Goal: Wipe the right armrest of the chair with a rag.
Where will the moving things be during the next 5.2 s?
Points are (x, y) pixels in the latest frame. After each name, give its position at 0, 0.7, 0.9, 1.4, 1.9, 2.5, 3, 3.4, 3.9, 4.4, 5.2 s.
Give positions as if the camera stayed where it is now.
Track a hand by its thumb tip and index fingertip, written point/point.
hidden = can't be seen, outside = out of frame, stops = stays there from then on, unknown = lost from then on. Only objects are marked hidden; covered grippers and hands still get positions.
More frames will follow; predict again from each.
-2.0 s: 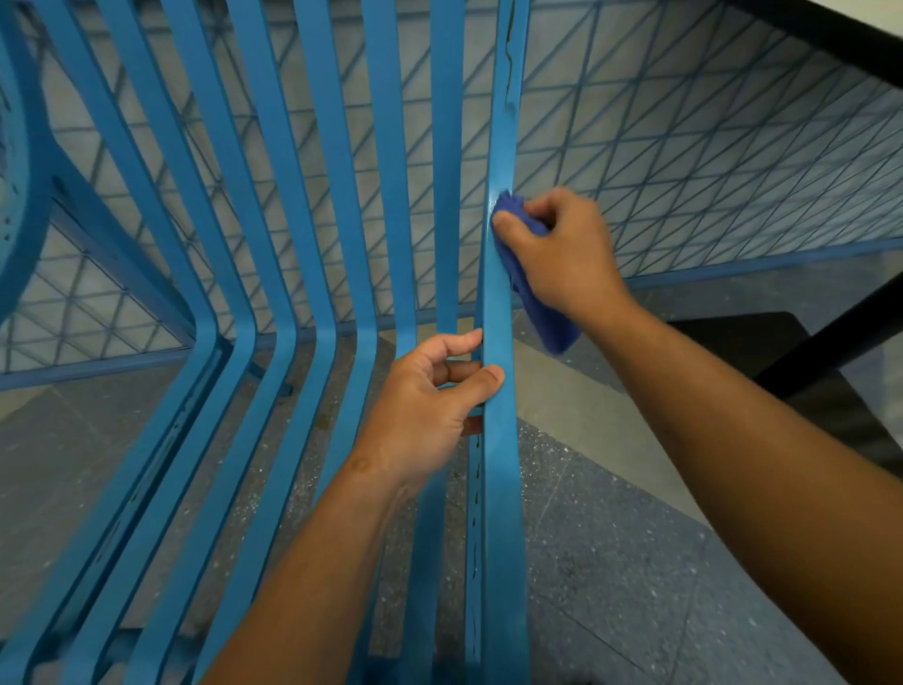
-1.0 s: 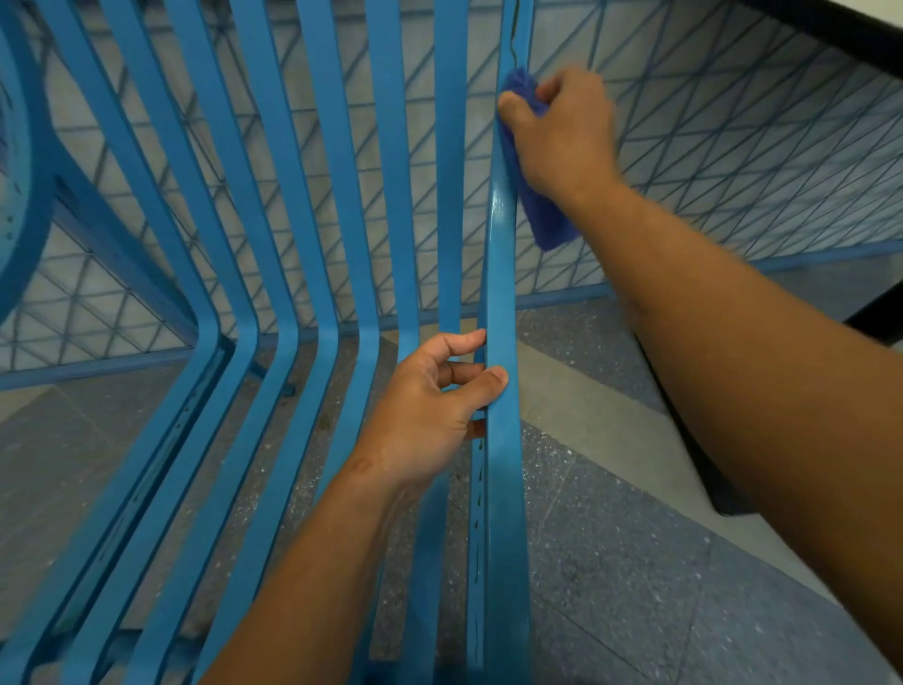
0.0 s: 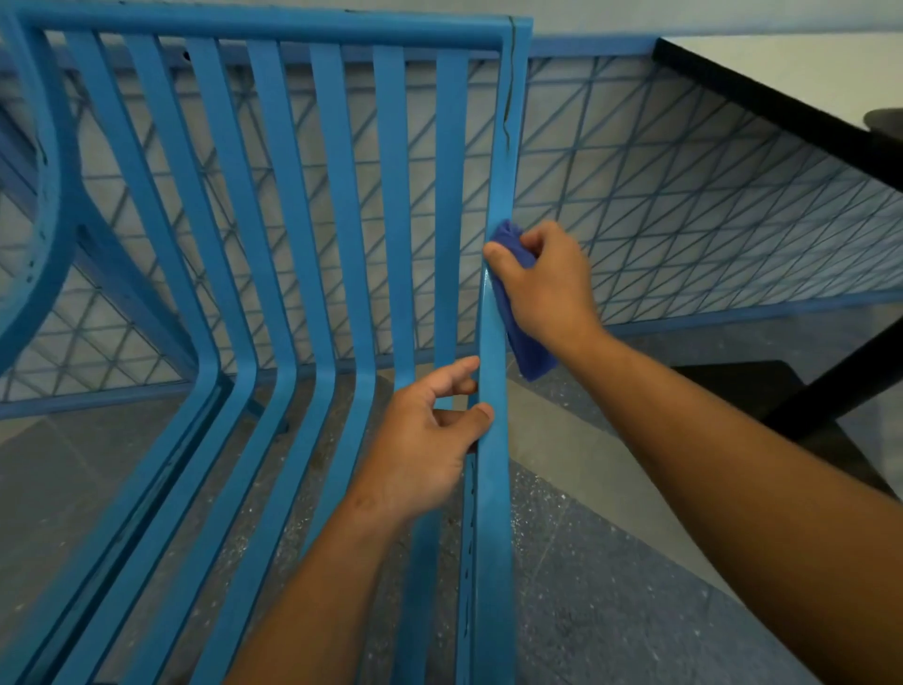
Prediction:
blue slatted metal chair: (325, 371) (322, 371) (319, 374) (318, 374) (317, 373) (320, 348) (320, 332) (322, 327) (322, 323) stops
dark blue rag: (514, 314) (510, 305) (519, 295) (520, 267) (538, 277) (546, 207) (555, 180) (544, 246) (527, 226) (523, 187) (542, 153)
left hand: (487, 401)/(480, 354) (491, 406)/(483, 358) (493, 403)/(482, 359) (490, 402)/(481, 357) (493, 354)/(486, 320) (497, 267)/(490, 260) (499, 269)/(496, 275) stops
right hand: (491, 241)/(515, 257) (495, 235)/(512, 254) (493, 223)/(514, 253) (496, 187)/(518, 207) (499, 222)/(521, 202) (502, 124)/(499, 119) (500, 98)/(529, 102) (502, 174)/(531, 200) (503, 147)/(535, 170) (505, 101)/(533, 134) (502, 56)/(546, 87)

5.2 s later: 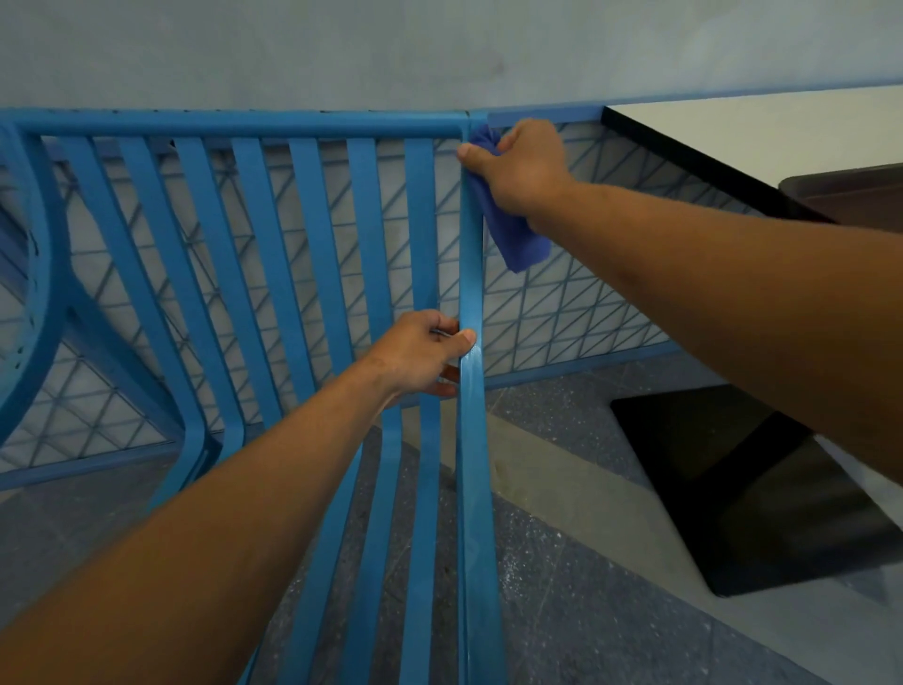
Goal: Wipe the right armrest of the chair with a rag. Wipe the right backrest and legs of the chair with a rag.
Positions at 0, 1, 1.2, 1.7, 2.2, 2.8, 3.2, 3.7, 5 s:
blue slatted metal chair: (305, 388) (306, 391) (304, 390) (306, 393) (316, 441) (301, 495) (302, 519) (305, 502) (379, 490)
dark blue rag: (505, 223) (499, 210) (474, 167) (467, 151) (508, 370) (536, 626) outside (477, 468) (524, 477)
left hand: (475, 330)/(471, 336) (474, 331)/(470, 335) (475, 330)/(468, 335) (473, 332)/(468, 339) (472, 392)/(480, 399) (427, 604)/(455, 612) (467, 655)/(473, 619) outside/(489, 623) outside/(524, 662)
right hand: (462, 144)/(503, 169) (459, 131)/(457, 109) (461, 187)/(457, 173) (456, 177)/(453, 158) (460, 312)/(449, 308) (474, 541)/(458, 533) (485, 596)/(469, 565) (445, 487)/(439, 473) (498, 485)/(507, 479)

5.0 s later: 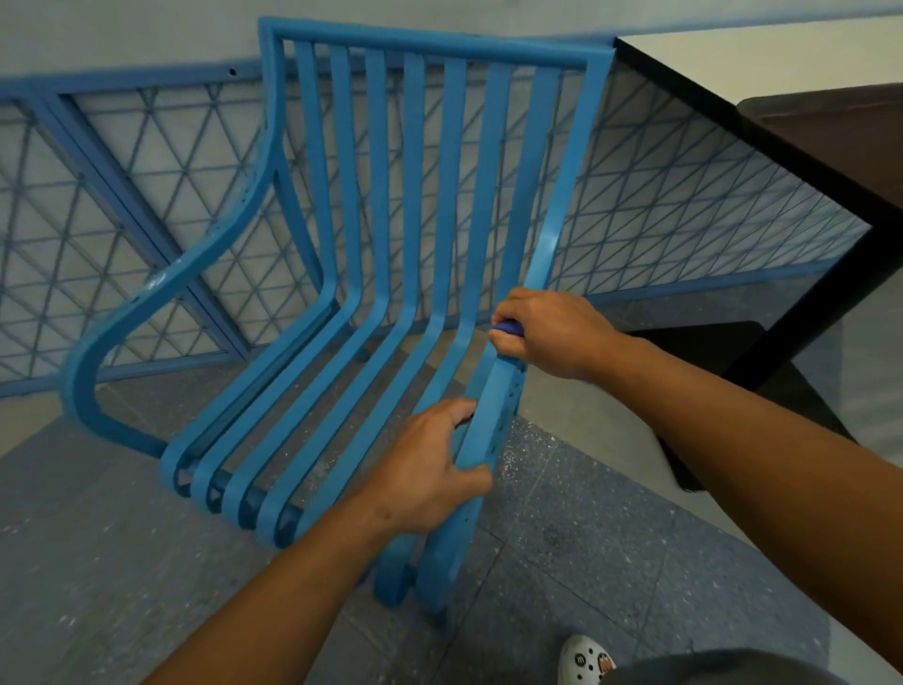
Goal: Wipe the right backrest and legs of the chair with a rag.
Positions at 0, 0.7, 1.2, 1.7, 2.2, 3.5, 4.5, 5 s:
blue slatted metal chair: (405, 325) (443, 319) (468, 322) (481, 310) (481, 300) (460, 331) (426, 341) (423, 344)
dark blue rag: (509, 328) (506, 350) (497, 369) (479, 370) (478, 358) (420, 453) (372, 557) (382, 531)
left hand: (491, 469)/(498, 426) (432, 473)/(458, 418) (392, 481)/(410, 425) (354, 453)/(370, 415) (352, 431)/(363, 393) (263, 464)/(262, 446) (321, 514)/(310, 499) (325, 512)/(319, 505)
right hand: (490, 331)/(498, 332) (488, 347)/(503, 357) (483, 362)/(497, 376) (467, 362)/(483, 366) (465, 356)/(474, 358) (401, 441)/(395, 416) (353, 514)/(355, 511) (369, 503)/(371, 500)

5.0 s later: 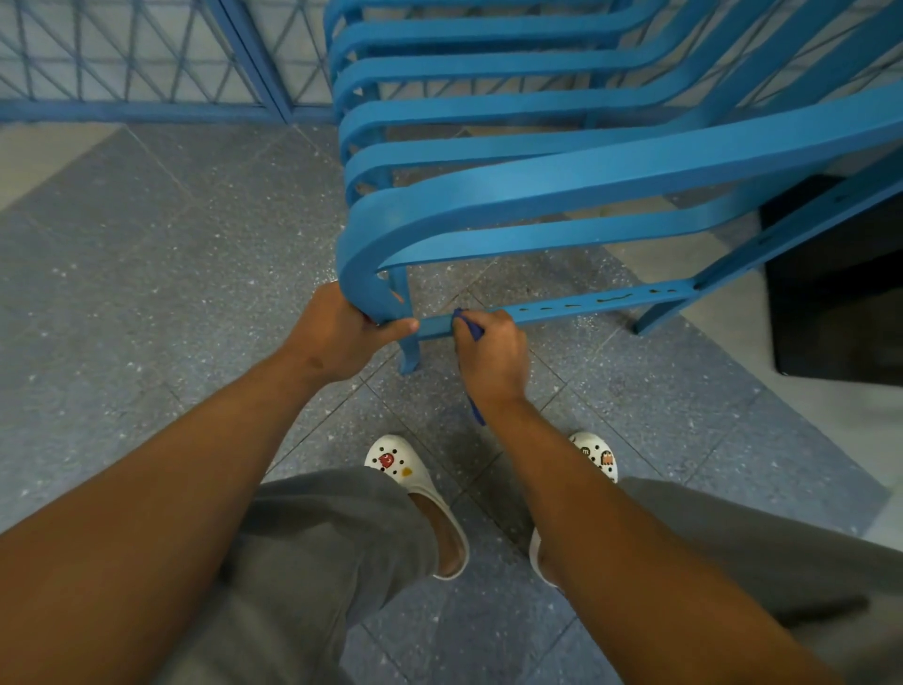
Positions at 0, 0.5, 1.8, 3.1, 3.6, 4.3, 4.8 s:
dark blue rag: (468, 353) (453, 368) (506, 376) (561, 360) (575, 363) (562, 365) (561, 366)
left hand: (413, 321)/(403, 311) (415, 324)/(403, 315) (481, 349)/(472, 323) (470, 319)/(472, 313) (472, 322)/(480, 312) (477, 323)/(490, 315) (479, 321)/(491, 314)
right hand: (458, 319)/(458, 317) (447, 322)/(446, 323) (494, 322)/(493, 315) (559, 297)/(554, 300) (566, 299)/(561, 300) (561, 305)/(556, 316) (567, 305)/(562, 316)

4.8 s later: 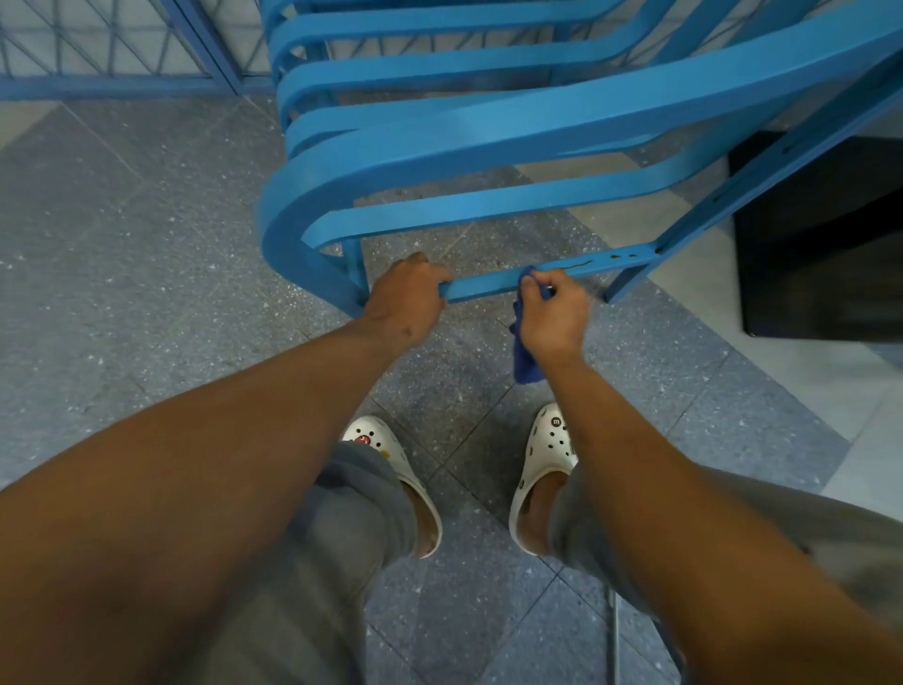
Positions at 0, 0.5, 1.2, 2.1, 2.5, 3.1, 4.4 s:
blue slatted metal chair: (546, 58) (547, 57) (555, 56) (561, 89) (544, 92) stops
dark blue rag: (522, 336) (547, 334) (527, 342) (534, 381) (466, 361) (485, 366) (499, 363)
left hand: (438, 294)/(449, 286) (438, 294)/(452, 284) (434, 303)/(456, 276) (381, 325)/(394, 300) (423, 316)/(429, 305) (459, 312)/(466, 295) (458, 314)/(468, 296)
right hand: (525, 274)/(521, 285) (543, 273)/(540, 273) (521, 284)/(519, 281) (539, 324)/(531, 327) (468, 304)/(466, 302) (486, 308)/(485, 300) (502, 305)/(498, 306)

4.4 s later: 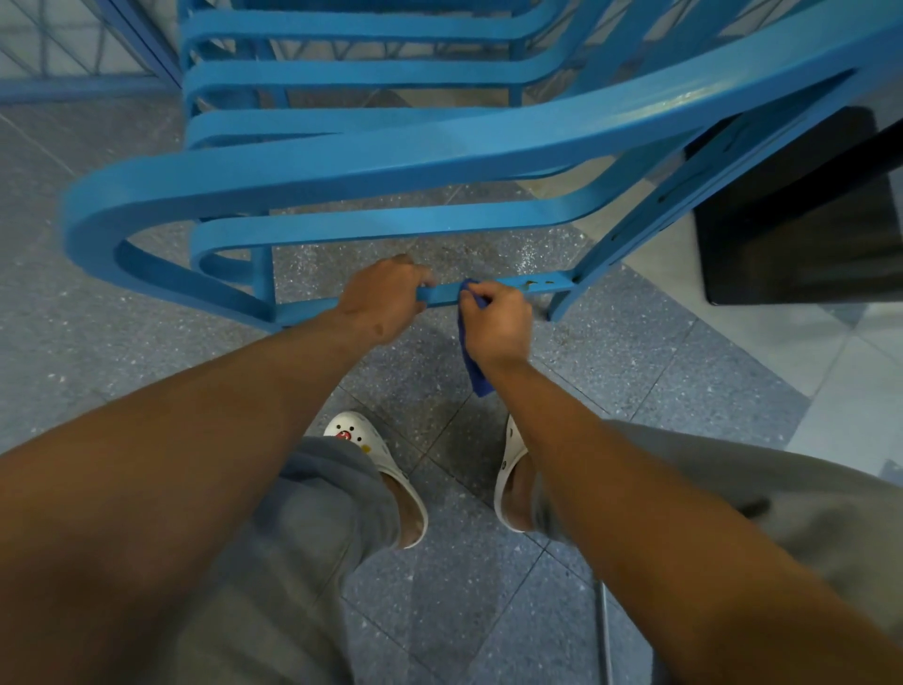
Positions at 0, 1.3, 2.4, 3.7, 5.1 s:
blue slatted metal chair: (491, 73) (484, 76) (464, 79) (488, 81) (488, 136)
dark blue rag: (468, 347) (456, 281) (409, 229) (466, 362) (511, 345)
left hand: (424, 301)/(433, 283) (362, 228)/(349, 198) (335, 229)/(324, 204) (396, 261)/(395, 232) (472, 292)/(482, 271)
right hand: (467, 289)/(464, 291) (438, 220)/(436, 224) (389, 216)/(388, 212) (462, 299)/(453, 298) (515, 289)/(511, 296)

